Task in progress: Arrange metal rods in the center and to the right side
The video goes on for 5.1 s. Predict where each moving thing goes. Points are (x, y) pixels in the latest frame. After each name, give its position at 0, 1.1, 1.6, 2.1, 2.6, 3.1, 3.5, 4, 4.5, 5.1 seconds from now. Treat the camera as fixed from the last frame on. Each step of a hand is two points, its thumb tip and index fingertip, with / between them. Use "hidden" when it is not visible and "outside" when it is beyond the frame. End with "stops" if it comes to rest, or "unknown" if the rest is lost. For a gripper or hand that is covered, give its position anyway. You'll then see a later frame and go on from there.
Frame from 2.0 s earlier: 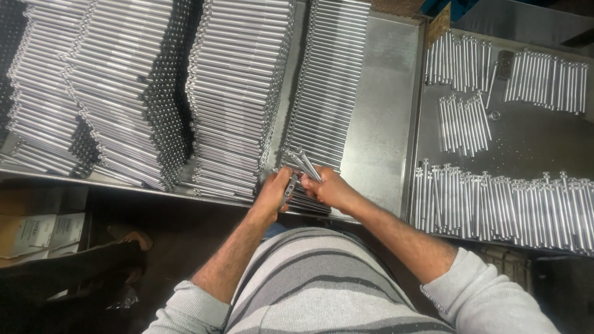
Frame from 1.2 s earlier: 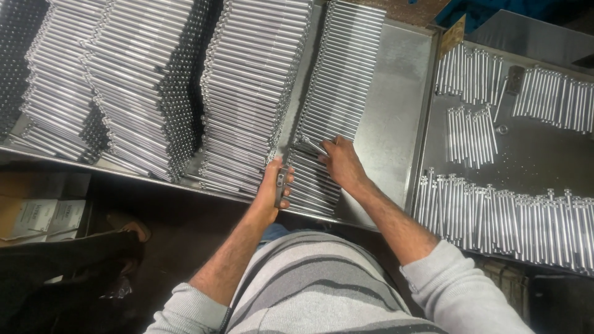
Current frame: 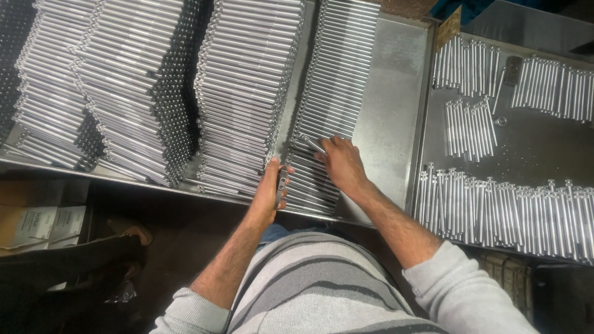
small metal gauge tool: (281, 185) (283, 183) (302, 178) (293, 181) (278, 179) (295, 153) (315, 111) (324, 146) (329, 149) (331, 153)
bunch of metal rods: (317, 148) (321, 144) (315, 176) (313, 173) (323, 147) hidden hidden hidden hidden hidden
left hand: (274, 157)/(293, 172) (276, 153)/(296, 168) (303, 160)/(310, 172) (291, 155)/(307, 167) (273, 151)/(292, 166) (307, 140)/(304, 133) (329, 94)/(314, 93) (340, 156)/(331, 130) (344, 160)/(336, 132) (347, 165)/(337, 136)
right hand: (319, 155)/(323, 151) (329, 152)/(323, 147) (310, 177)/(308, 187) (320, 178)/(320, 185) (331, 159)/(329, 154) (330, 141)/(331, 119) (368, 121)/(373, 113) (449, 196)/(492, 199) (521, 252)/(480, 243) (472, 182)/(495, 187)

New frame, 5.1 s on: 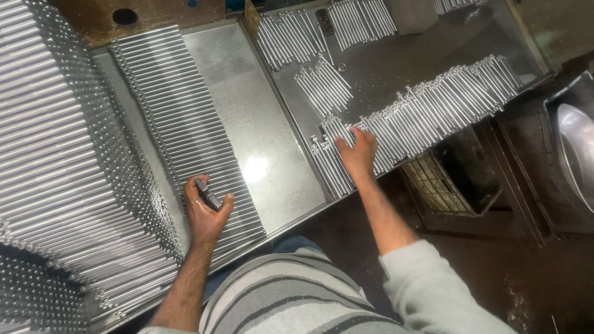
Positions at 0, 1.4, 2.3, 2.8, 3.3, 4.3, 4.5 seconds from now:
small metal gauge tool: (207, 195) (188, 258) (179, 260) (184, 256) (184, 248) stops
bunch of metal rods: (342, 137) (290, 159) (227, 215) (211, 218) (195, 204) (209, 210) (208, 215)
left hand: (230, 194)/(201, 177) (177, 237)/(182, 226) (140, 246)/(187, 233) (163, 239)/(180, 241) (158, 230)/(186, 228) (152, 231)/(188, 227) (167, 233)/(186, 231)
right hand: (336, 139)/(355, 129) (274, 173)/(272, 168) (235, 231)/(236, 231) (215, 233)/(218, 231) (209, 206)/(202, 204) (222, 219)/(218, 219) (211, 232)/(218, 233)

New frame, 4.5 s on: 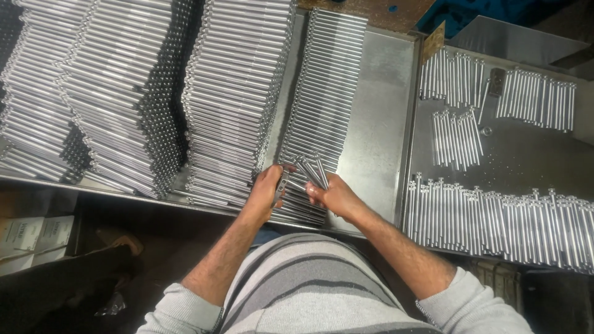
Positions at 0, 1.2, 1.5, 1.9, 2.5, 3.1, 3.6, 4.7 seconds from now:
small metal gauge tool: (281, 185) (273, 193) (279, 190) (272, 196) (275, 190) (282, 194) (291, 193) (275, 191)
bunch of metal rods: (314, 174) (318, 179) (310, 184) (314, 153) (313, 179) (310, 179) (304, 177) (306, 188)
left hand: (278, 166)/(289, 174) (266, 164)/(284, 180) (276, 173)/(292, 177) (266, 168)/(284, 180) (275, 165)/(284, 177) (280, 172)/(291, 180) (287, 166)/(294, 176) (270, 166)/(290, 177)
right hand: (308, 188)/(310, 194) (321, 192)/(321, 191) (302, 193)/(305, 198) (318, 166)/(319, 161) (307, 191)/(309, 192) (301, 193)/(303, 196) (309, 180)/(307, 184) (310, 196)/(311, 206)

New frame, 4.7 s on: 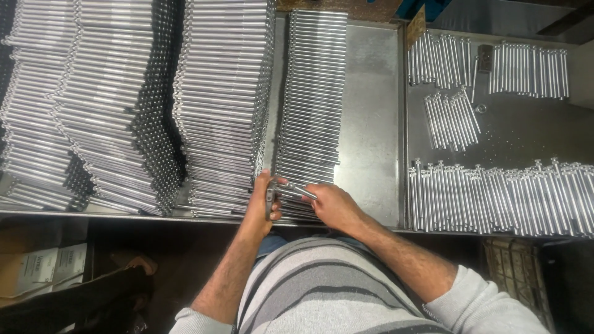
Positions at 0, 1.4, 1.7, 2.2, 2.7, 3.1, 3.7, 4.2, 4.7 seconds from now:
small metal gauge tool: (270, 198) (282, 194) (265, 222) (251, 216) (278, 176) (281, 145) (294, 135) (313, 142) (308, 145)
bunch of metal rods: (301, 191) (307, 170) (314, 161) hidden hidden hidden hidden hidden hidden
single metal rod: hidden (291, 205) (291, 205) (276, 201) (308, 174) hidden hidden hidden hidden
left hand: (262, 173)/(284, 181) (273, 169)/(292, 184) (256, 191)/(276, 206) (239, 189)/(268, 199) (279, 162)/(286, 154) (292, 129)/(283, 128) (313, 138)/(300, 121) (328, 153)/(318, 129) (324, 156)/(313, 133)
right hand: (305, 198)/(308, 208) (312, 178)/(310, 185) (312, 162)/(311, 158) (293, 210)/(287, 201) (308, 176)/(314, 171) (347, 142)/(348, 140) (536, 255)/(494, 243) (518, 206)/(500, 214) (456, 173)/(469, 175)

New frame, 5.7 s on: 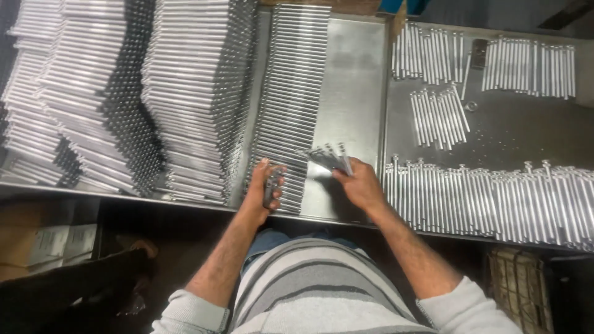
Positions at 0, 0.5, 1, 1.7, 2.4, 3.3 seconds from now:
small metal gauge tool: (271, 186) (272, 200) (263, 202) (253, 202) (270, 196) (277, 197)
bunch of metal rods: (332, 161) (291, 177) (288, 181) (295, 170) (291, 179) (292, 181)
left hand: (266, 159)/(281, 168) (265, 173)/(277, 183) (255, 176)/(269, 189) (242, 177)/(266, 190) (264, 174)/(278, 185) (271, 171)/(282, 185)
right hand: (335, 171)/(336, 171) (294, 185)/(291, 183) (295, 189)/(292, 188) (306, 181)/(305, 178) (294, 188)/(295, 190) (302, 189)/(297, 186)

